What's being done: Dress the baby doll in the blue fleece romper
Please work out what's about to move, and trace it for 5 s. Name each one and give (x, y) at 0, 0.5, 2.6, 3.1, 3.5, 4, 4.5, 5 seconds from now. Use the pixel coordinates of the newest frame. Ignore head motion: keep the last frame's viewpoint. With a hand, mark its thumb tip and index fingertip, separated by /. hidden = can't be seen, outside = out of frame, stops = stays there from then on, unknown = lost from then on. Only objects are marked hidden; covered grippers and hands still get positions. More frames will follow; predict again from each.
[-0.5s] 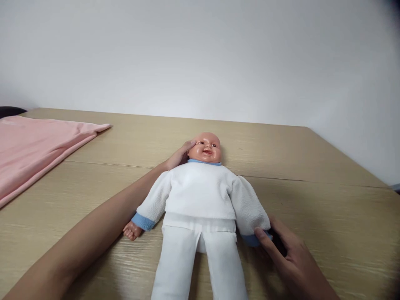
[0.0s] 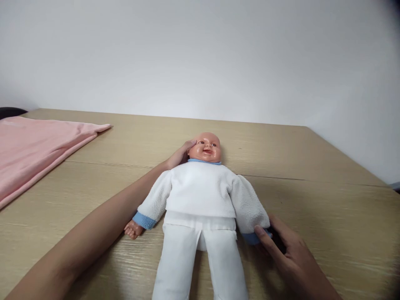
baby doll in white clothes: (200, 203) (199, 200) (199, 195) stops
left hand: (197, 140)/(207, 147) (194, 139)/(204, 147) outside unknown
right hand: (255, 229)/(255, 230) (254, 225)/(252, 228) outside unknown

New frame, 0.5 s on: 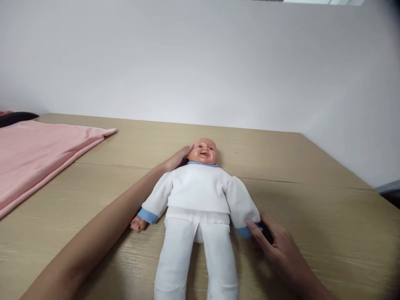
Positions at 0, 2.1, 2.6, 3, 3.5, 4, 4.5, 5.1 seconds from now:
left hand: (194, 144)/(203, 151) outside unknown
right hand: (247, 221)/(246, 225) outside unknown

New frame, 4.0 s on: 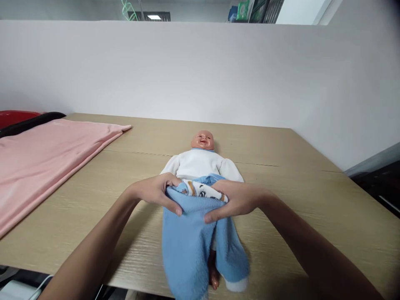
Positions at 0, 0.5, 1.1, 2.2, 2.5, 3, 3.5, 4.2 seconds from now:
blue fleece romper: (200, 229) (203, 230) (200, 221) (197, 279) (196, 279) (196, 260) (197, 247) (204, 241)
left hand: (181, 219)/(185, 206) (180, 220)/(197, 206) (177, 207)/(188, 204) (170, 258)/(171, 250) (169, 266)/(173, 245) (165, 242)/(166, 221) (170, 229)/(171, 215) (170, 214)/(171, 213)
right hand: (203, 224)/(210, 211) (215, 261)/(205, 243) (214, 211)/(188, 200) (196, 262)/(184, 238) unknown

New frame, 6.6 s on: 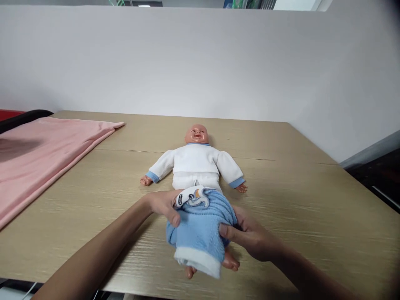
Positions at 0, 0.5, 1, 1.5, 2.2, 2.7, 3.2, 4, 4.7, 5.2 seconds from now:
blue fleece romper: (201, 227) (207, 219) (217, 238) (224, 247) (218, 235) (212, 227) (207, 227) (207, 214) (196, 194) (195, 186)
left hand: (183, 228)/(203, 220) (204, 215)/(212, 214) (211, 235)/(218, 223) (214, 241)/(220, 223) (209, 235)/(219, 218) (214, 226)/(222, 214) (224, 226)/(227, 206) (182, 213)/(180, 216) (178, 172)/(175, 174) (176, 161)/(177, 163)
right hand: (215, 228)/(213, 232) (221, 223)/(220, 212) (234, 243)/(232, 220) (234, 256)/(226, 219) (238, 248)/(232, 224) (235, 234)/(230, 214) unknown

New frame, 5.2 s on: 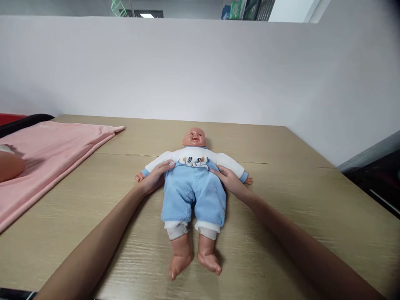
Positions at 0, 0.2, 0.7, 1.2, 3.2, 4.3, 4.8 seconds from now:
baby doll in white clothes: (194, 169) (194, 169) (200, 166) (201, 170) (185, 164) (190, 167) (192, 170)
blue fleece romper: (194, 190) (194, 192) (202, 188) (203, 194) (189, 190) (189, 195) (190, 195)
left hand: (176, 165)/(177, 166) (172, 180)/(175, 176) (179, 170)/(182, 167) (178, 168)/(175, 172) (160, 158)/(161, 160) unknown
right hand: (210, 170)/(209, 172) (217, 183)/(214, 182) (220, 171)/(214, 168) (231, 172)/(223, 173) (160, 158)/(159, 160) (172, 150)/(172, 150) (179, 148)/(181, 146)

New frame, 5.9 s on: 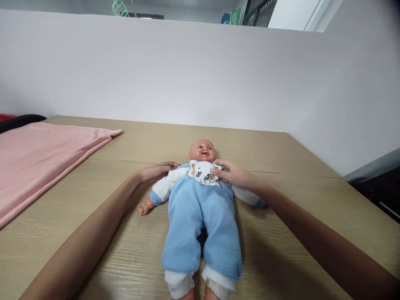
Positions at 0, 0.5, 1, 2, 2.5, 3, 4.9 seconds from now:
baby doll in white clothes: (202, 185) (201, 186) (203, 185) (207, 184) (207, 188) stops
blue fleece romper: (202, 213) (203, 215) (207, 214) (211, 214) (210, 217) (213, 217) (215, 218)
right hand: (208, 170)/(208, 172) (213, 173)/(212, 175) (216, 172)/(216, 172) (243, 182)/(242, 171) (263, 197)/(259, 185) (233, 184)/(241, 179) unknown

